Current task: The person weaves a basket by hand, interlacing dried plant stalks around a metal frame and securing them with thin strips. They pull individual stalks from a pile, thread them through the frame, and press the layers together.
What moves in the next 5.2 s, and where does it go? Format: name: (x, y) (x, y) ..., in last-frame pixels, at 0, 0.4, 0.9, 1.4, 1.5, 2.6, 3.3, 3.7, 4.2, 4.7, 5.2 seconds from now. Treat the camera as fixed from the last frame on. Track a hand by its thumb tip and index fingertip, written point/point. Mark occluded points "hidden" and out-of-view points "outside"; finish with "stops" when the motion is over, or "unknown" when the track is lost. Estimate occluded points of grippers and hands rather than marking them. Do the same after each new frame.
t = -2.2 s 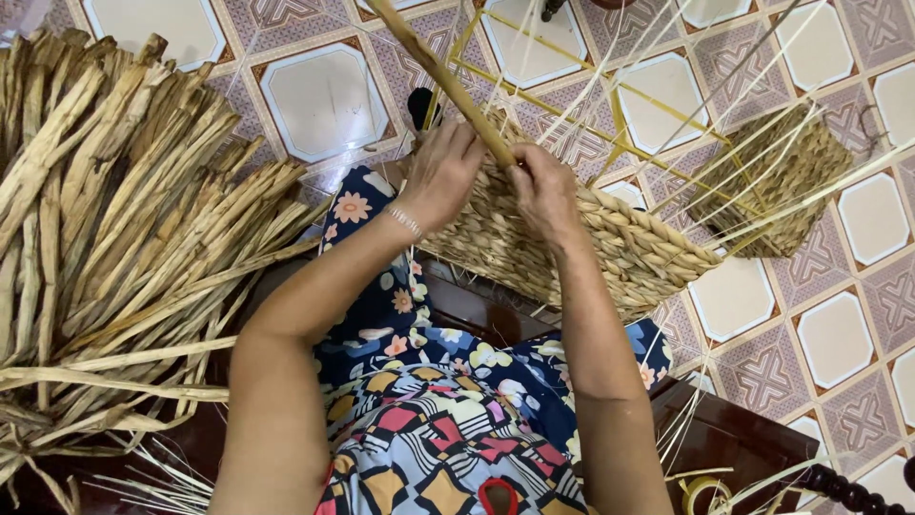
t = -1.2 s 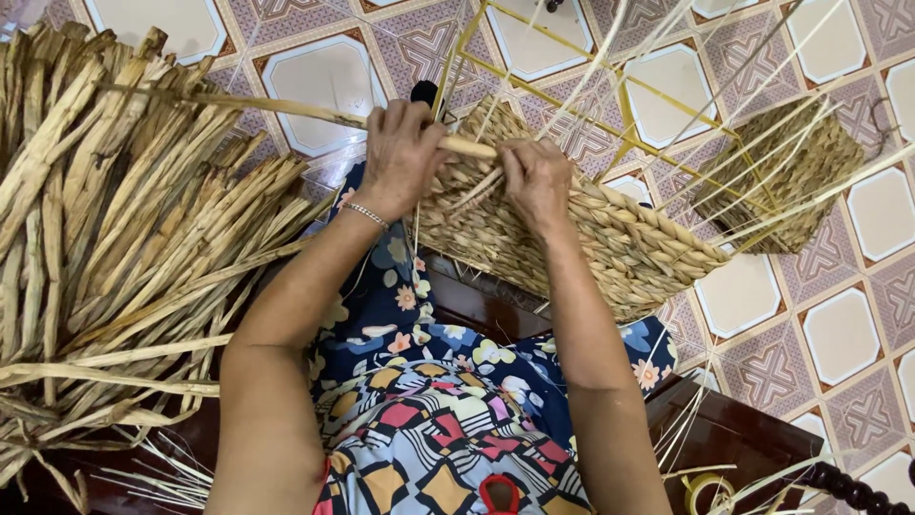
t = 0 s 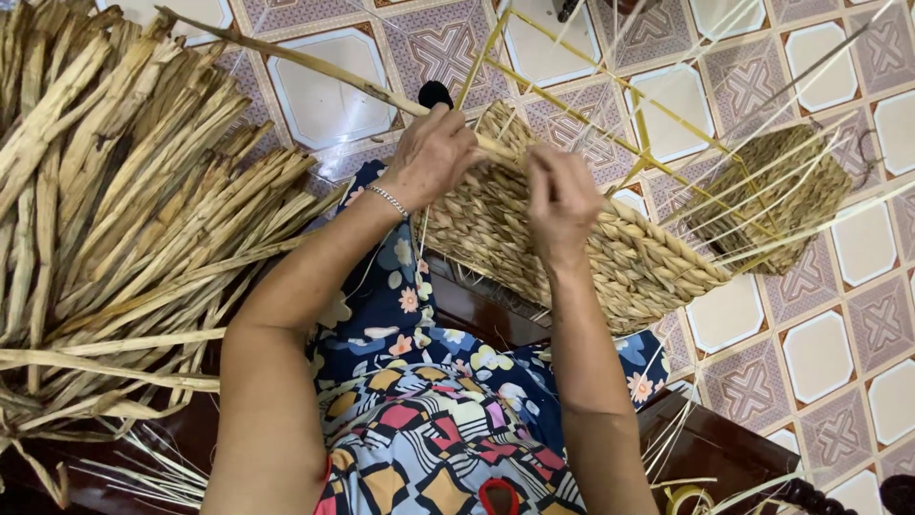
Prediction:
woven basket on yellow metal frame: (572, 222) (567, 220) (566, 218) (573, 220) (572, 220) (564, 213) (578, 210) (589, 215) stops
dried plant stalk: (336, 74) (325, 118) (305, 204) (426, 209) (418, 214) (394, 237) (418, 215) (450, 202) (500, 172) (481, 135) (460, 53)
dried plant stalk: hidden hidden hidden hidden hidden hidden (325, 149) (351, 149) (341, 168) (328, 166) (333, 183)
left hand: (482, 155)/(466, 148) (492, 140)/(475, 131) (493, 138)/(488, 128) (482, 161)/(484, 129) (468, 155)/(469, 122) (245, 72)/(249, 72) (467, 128)/(457, 116) (516, 153)/(515, 127) (498, 179)/(497, 149) (460, 114)/(452, 110) (497, 122)/(496, 118)
right hand: (535, 152)/(537, 144) (502, 159)/(501, 145) (509, 150)/(515, 138) (493, 154)/(491, 149) (494, 157)/(490, 144) (512, 143)/(508, 138) (514, 144)/(518, 142) (517, 159)/(523, 158) (524, 131)/(550, 118) (500, 161)/(504, 136) (523, 144)/(517, 137)

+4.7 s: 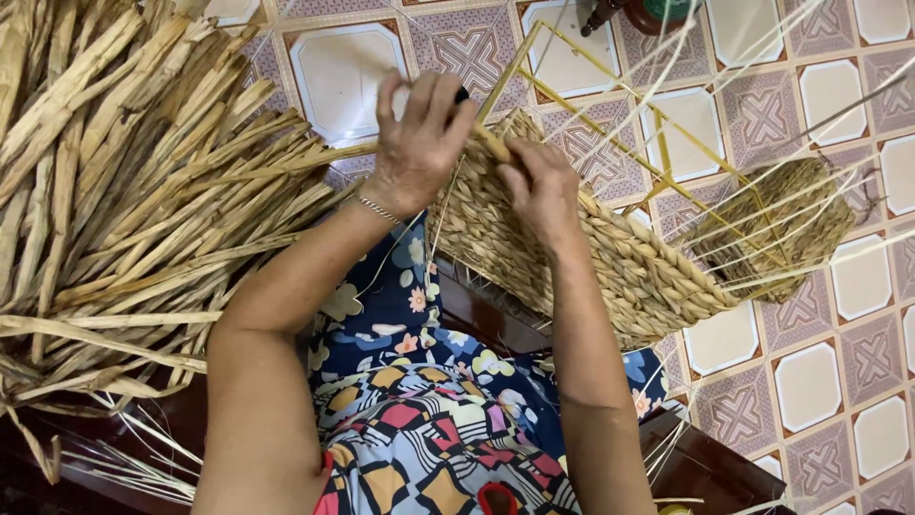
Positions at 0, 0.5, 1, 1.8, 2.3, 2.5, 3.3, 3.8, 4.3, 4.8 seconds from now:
dried plant stalk: (486, 140) (482, 56) (319, 64) (271, 74) (254, 70) (245, 82) (327, 192) (326, 202) (323, 217) (363, 175)
dried plant stalk: (329, 156) (333, 173) (293, 222) (420, 125) (350, 90) (371, 68) outside (417, 111) (489, 95) (479, 81)
left hand: (468, 118)/(460, 114) (502, 129)/(502, 125) (481, 116)/(489, 90) (406, 140)/(391, 139) (484, 141)/(490, 131) (496, 105)/(499, 84) (451, 109)/(434, 107) (483, 114)/(492, 117) (453, 101)/(471, 86) (421, 87)/(426, 70)
right hand: (502, 169)/(508, 143) (526, 153)/(521, 146) (497, 149)/(498, 139) (496, 157)/(498, 129) (508, 136)/(510, 130) (506, 140)/(513, 134) (506, 126)/(518, 113) (466, 130)/(492, 163) (477, 143)/(466, 125) (529, 136)/(523, 130)

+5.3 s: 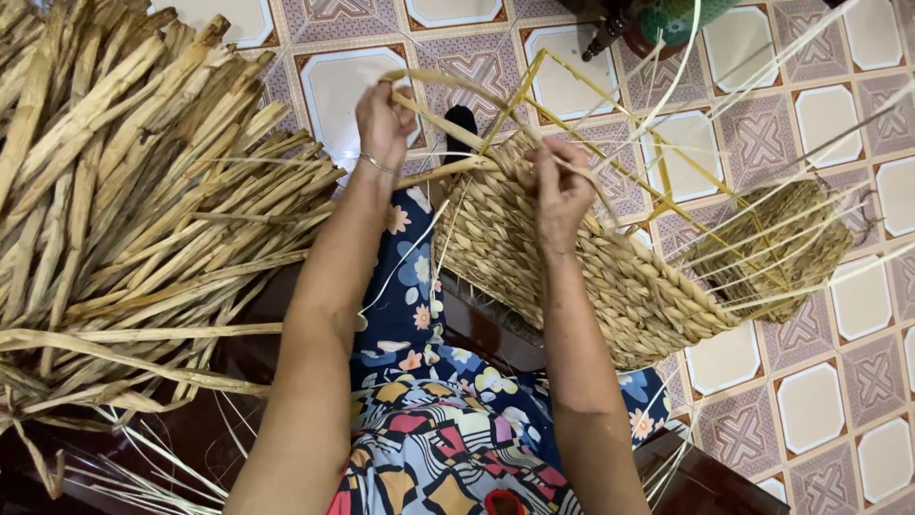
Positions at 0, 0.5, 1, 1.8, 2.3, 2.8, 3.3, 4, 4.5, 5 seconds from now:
woven basket on yellow metal frame: (586, 253) (586, 253) (586, 253) (583, 251) (582, 241) (583, 241) (581, 241) (576, 247) (576, 248) (571, 241)
dried plant stalk: (400, 183) (400, 183) (400, 183) (400, 183) (400, 183) (244, 106) (408, 54) (537, 235) (471, 56) (396, 52)
dried plant stalk: (457, 86) (454, 96) (485, 94) (263, 108) (564, 272) (572, 286) (566, 284) (538, 37) (516, 103) (496, 135)
left hand: (383, 80)/(401, 78) (366, 57)/(365, 68) (469, 80)/(480, 65) (55, 31)/(101, 33) (463, 196)/(478, 188) (475, 145)/(473, 139) (475, 123)/(470, 122) (500, 155)/(499, 108) (485, 120)/(502, 140) (479, 120)/(476, 146)
right hand: (544, 153)/(545, 143) (557, 147)/(554, 136) (537, 159)/(541, 141) (507, 163)/(507, 156) (550, 157)/(540, 144) (579, 185)/(578, 179) (581, 190)/(579, 187) (522, 145)/(527, 120) (514, 128)/(529, 107) (484, 172)/(486, 178)

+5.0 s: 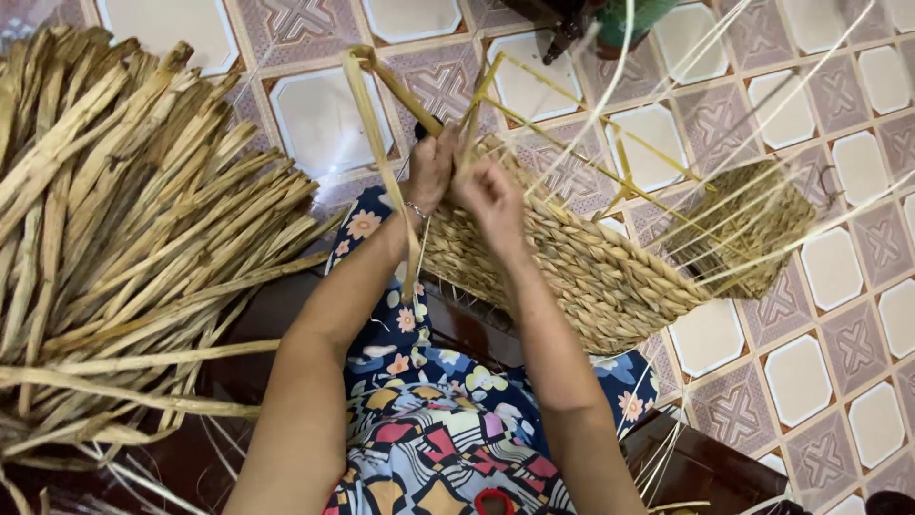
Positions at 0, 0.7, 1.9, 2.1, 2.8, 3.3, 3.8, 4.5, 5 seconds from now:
dried plant stalk: (360, 72) (399, 81) (596, 172) (592, 180) (513, 184) (549, 199) (556, 234) (523, 226) (551, 250)
dried plant stalk: (469, 143) (572, 235) (549, 253) (557, 252) (510, 221) (535, 212) (556, 193) (528, 204) (575, 236)
left hand: (453, 130)/(453, 155) (450, 120)/(452, 129) (491, 166)/(479, 162) (491, 153)/(490, 151) (481, 136)/(485, 108) (499, 169)/(511, 149) (510, 171)/(509, 165) (494, 150)/(502, 131) (494, 142)/(506, 137)
right hand: (460, 180)/(463, 185) (623, 256)/(609, 247) (656, 175)/(659, 177) (629, 199)/(640, 188) (513, 189)/(526, 197) (561, 214)/(566, 213) (569, 198)/(570, 206) (524, 210)/(541, 210) (696, 336)/(728, 326)

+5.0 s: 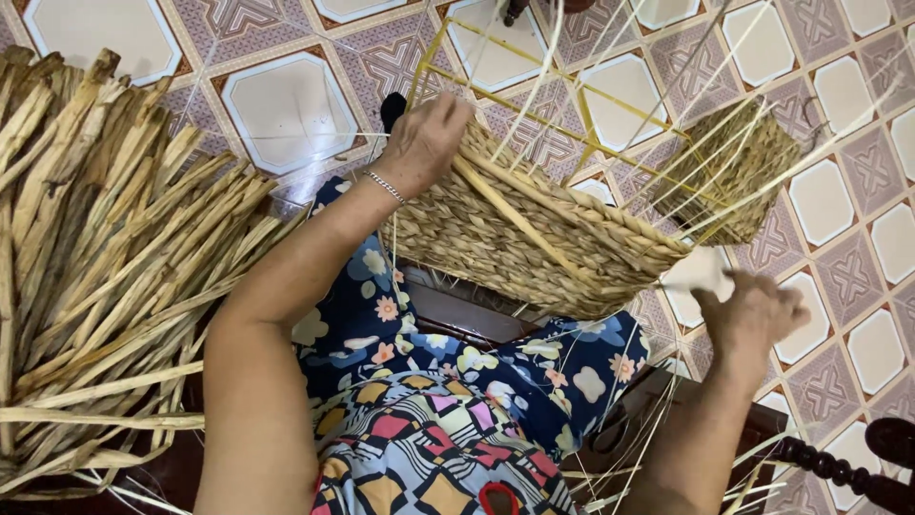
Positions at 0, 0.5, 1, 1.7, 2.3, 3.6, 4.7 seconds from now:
dried plant stalk: (522, 225) (511, 182) (525, 169) (497, 172) (510, 186) (536, 222) (510, 203)
dried plant stalk: (550, 205) (544, 247) (526, 236) (490, 192) (516, 172) (559, 186) (516, 181)
left hand: (452, 118)/(462, 111) (471, 168)/(492, 147) (481, 162)/(488, 145) (470, 133)/(472, 130) (487, 155)/(490, 154) (475, 172)/(480, 181) (491, 140)/(496, 97)
right hand: (692, 290)/(725, 275) (523, 196)/(530, 192) (544, 174)/(553, 177) (499, 174)/(517, 172) (512, 194)/(524, 144) (595, 202)/(618, 207) (517, 197)/(530, 192)

